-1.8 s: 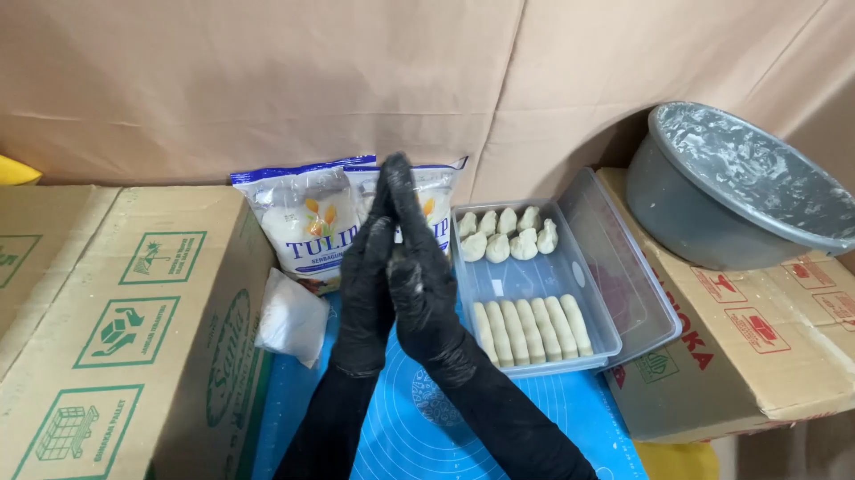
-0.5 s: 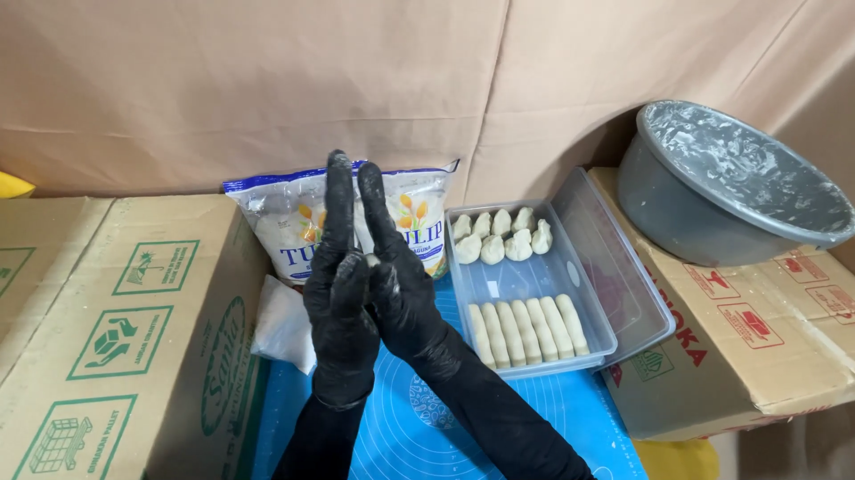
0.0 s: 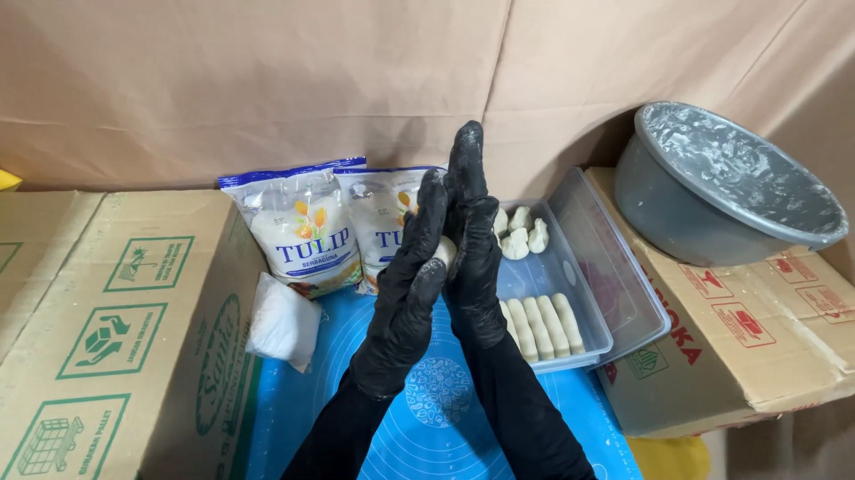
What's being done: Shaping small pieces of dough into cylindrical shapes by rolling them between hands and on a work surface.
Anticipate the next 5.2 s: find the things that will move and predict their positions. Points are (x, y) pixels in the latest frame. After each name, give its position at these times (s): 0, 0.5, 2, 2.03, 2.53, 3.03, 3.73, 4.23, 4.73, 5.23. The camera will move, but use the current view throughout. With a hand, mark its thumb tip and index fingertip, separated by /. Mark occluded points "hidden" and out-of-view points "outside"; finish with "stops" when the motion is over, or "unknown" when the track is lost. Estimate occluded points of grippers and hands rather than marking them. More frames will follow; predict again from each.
small piece of white dough: (445, 253) (371, 273) (429, 192) (429, 192) (311, 255) (409, 228) (427, 231) (443, 225) (468, 228) (389, 295)
left hand: (433, 258)/(425, 212) (380, 240)/(377, 203) (369, 204)/(352, 172) (369, 204)/(353, 172) (287, 222)/(271, 176) (412, 239)/(375, 178) (392, 259)/(385, 192) (360, 241)/(322, 198) (352, 312)/(367, 321) (337, 315)/(356, 326)
right hand: (470, 183)/(464, 138) (363, 312)/(362, 180) (449, 177)/(419, 167) (448, 178)/(417, 167) (333, 264)/(332, 210) (441, 219)/(416, 155) (461, 204)/(429, 163) (471, 191)/(431, 180) (471, 185)/(469, 195) (357, 283)/(356, 288)

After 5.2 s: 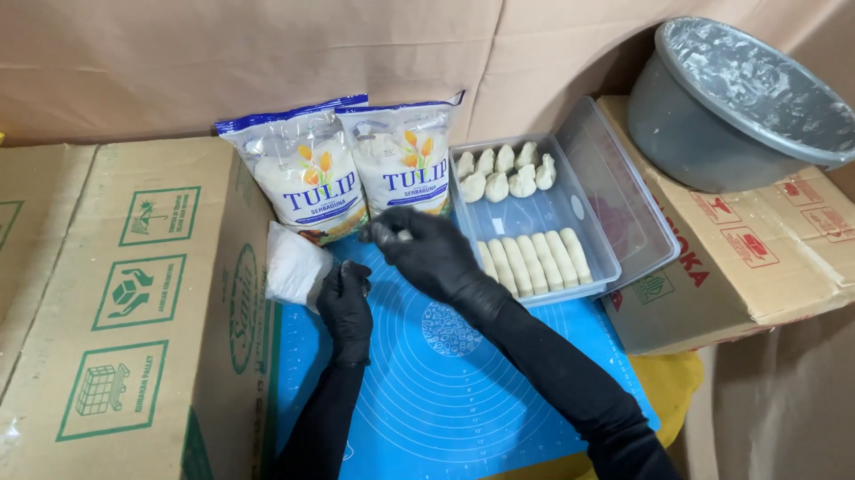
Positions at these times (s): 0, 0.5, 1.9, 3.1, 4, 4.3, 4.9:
left hand: (347, 260)/(366, 270) (341, 260)/(359, 265) (335, 264)/(355, 267) (333, 270)/(355, 270) (333, 265)/(353, 266) (333, 266)/(351, 265) (328, 271)/(353, 269)
right hand: (371, 226)/(370, 230) (385, 301)/(390, 275) (376, 407)/(396, 329) (387, 396)/(398, 323) (383, 454)/(400, 360) (365, 323)/(384, 252) (383, 416)/(388, 327)

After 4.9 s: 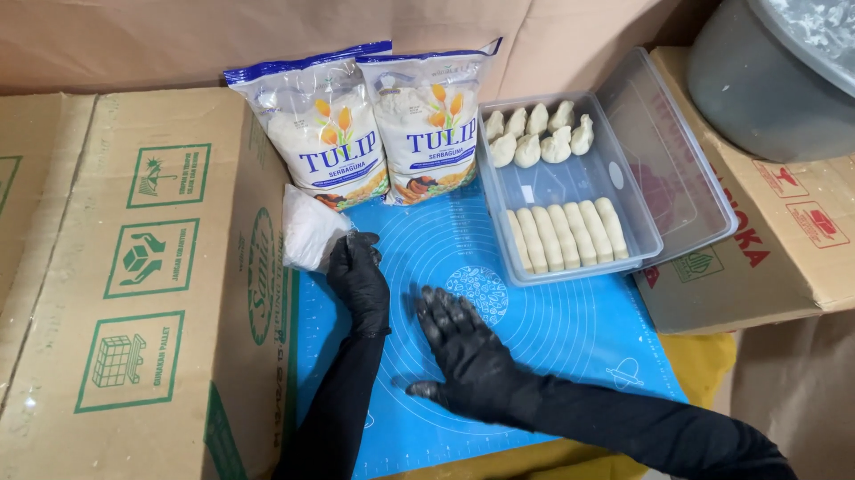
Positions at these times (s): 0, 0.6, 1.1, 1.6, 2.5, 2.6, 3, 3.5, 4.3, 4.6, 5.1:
small piece of white dough: hidden hidden (470, 342) (463, 313) (453, 267) (439, 257) (430, 263) hidden hidden (446, 306) (431, 265)
left hand: (351, 240)/(376, 239) (350, 240)/(374, 239) (352, 238)/(377, 238) (354, 234)/(372, 233) (455, 280)/(456, 254) (443, 269)/(446, 243) (437, 265)/(435, 235) (453, 272)/(439, 230) (446, 261)/(426, 223) (460, 330)/(439, 283) (427, 243)/(410, 210)
right hand: (408, 389)/(416, 302) (385, 272)/(394, 199) (422, 445)/(417, 348) (387, 275)/(391, 208) (433, 356)/(461, 358) (442, 335)/(479, 343) (437, 315)/(473, 325) (438, 326)/(469, 326) (452, 293)/(484, 311) (464, 290)/(479, 312) (463, 272)/(460, 267)

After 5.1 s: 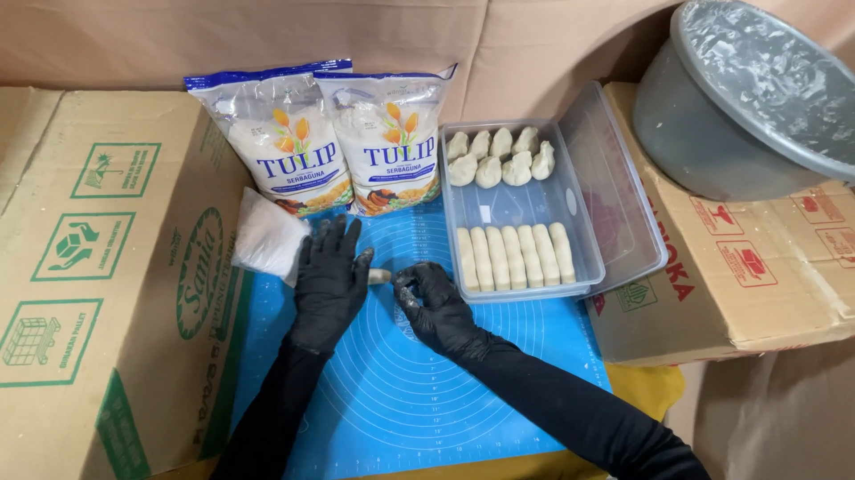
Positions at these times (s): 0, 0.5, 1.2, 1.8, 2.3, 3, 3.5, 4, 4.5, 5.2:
small piece of white dough: (375, 276) (361, 277) (374, 258) (375, 258) (378, 259) (360, 260) (338, 266) (344, 311) stops
left hand: (372, 254)/(359, 220) (353, 296)/(352, 261) (367, 267)/(368, 244) (365, 266)/(364, 238) (371, 271)/(376, 244) (320, 249)/(326, 221) (288, 253)/(290, 231) (254, 261)/(265, 240) (256, 259)/(268, 247) (271, 250)/(274, 248)
right hand: (401, 285)/(400, 280) (379, 295)/(385, 247) (396, 260)/(388, 235) (396, 266)/(395, 226) (400, 277)/(411, 221) (369, 289)/(374, 242) (321, 195)/(320, 146) (315, 323)/(343, 252) (315, 310)/(332, 248) (318, 338)/(336, 271)

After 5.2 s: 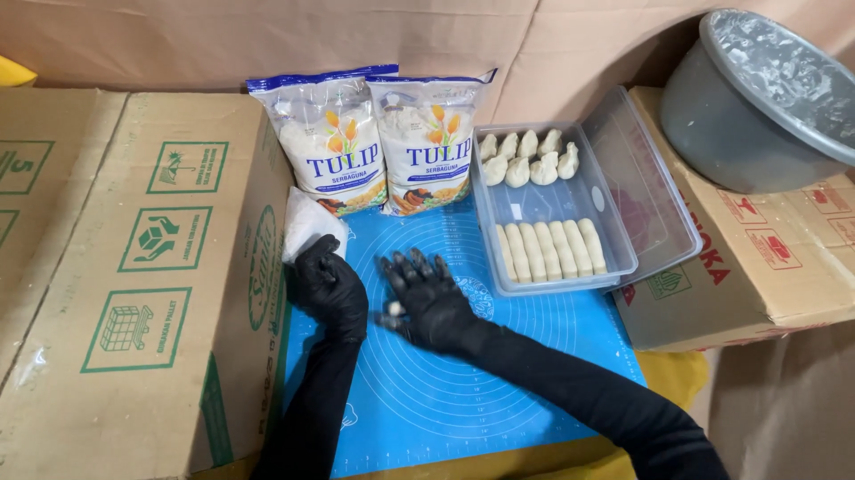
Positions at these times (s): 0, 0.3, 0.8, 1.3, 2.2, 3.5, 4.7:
small piece of white dough: (395, 308) (408, 283) (417, 281) (419, 271) (431, 271) (428, 279) (418, 271)
left hand: (329, 245)/(330, 243) (343, 248)/(356, 233) (415, 284)/(400, 256) (410, 281)/(409, 262) (410, 270)/(393, 263) (427, 293)/(423, 252) (395, 277)/(389, 266)
right hand: (372, 330)/(382, 266) (417, 263)/(412, 227) (426, 296)/(418, 253) (433, 277)/(423, 252) (451, 287)/(463, 233) (439, 291)/(438, 245) (444, 274)/(442, 253)

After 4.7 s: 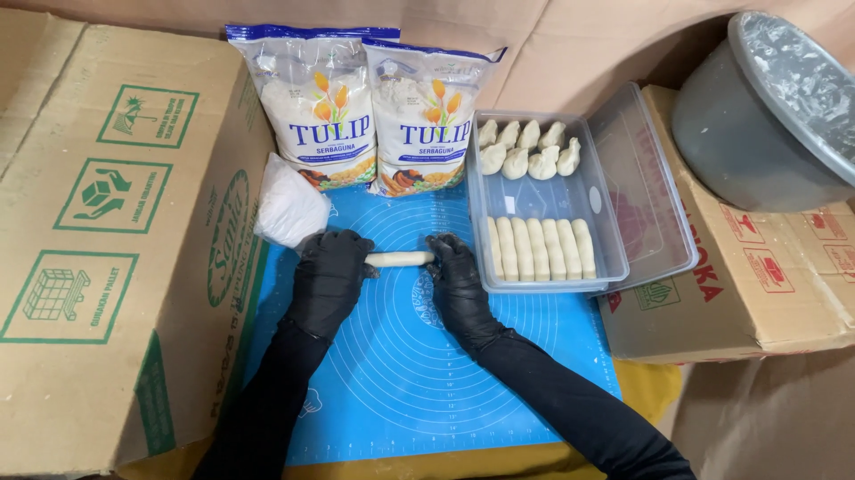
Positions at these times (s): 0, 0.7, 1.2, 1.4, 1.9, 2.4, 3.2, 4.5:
small piece of white dough: (399, 259) (397, 259) (405, 266) (406, 271) (409, 275) (404, 278) (404, 260) (411, 258)
left hand: (374, 263)/(369, 250) (381, 265)/(381, 239) (400, 279)/(405, 244) (403, 285)/(406, 256) (407, 289)/(407, 256) (400, 290)/(400, 265) (394, 278)/(396, 240) (417, 269)/(414, 240)
right hand: (426, 264)/(427, 242) (426, 273)/(418, 235) (438, 277)/(421, 239) (438, 280)/(414, 251) (435, 281)/(413, 249) (416, 292)/(408, 244) (418, 271)/(415, 233) (421, 286)/(416, 243)

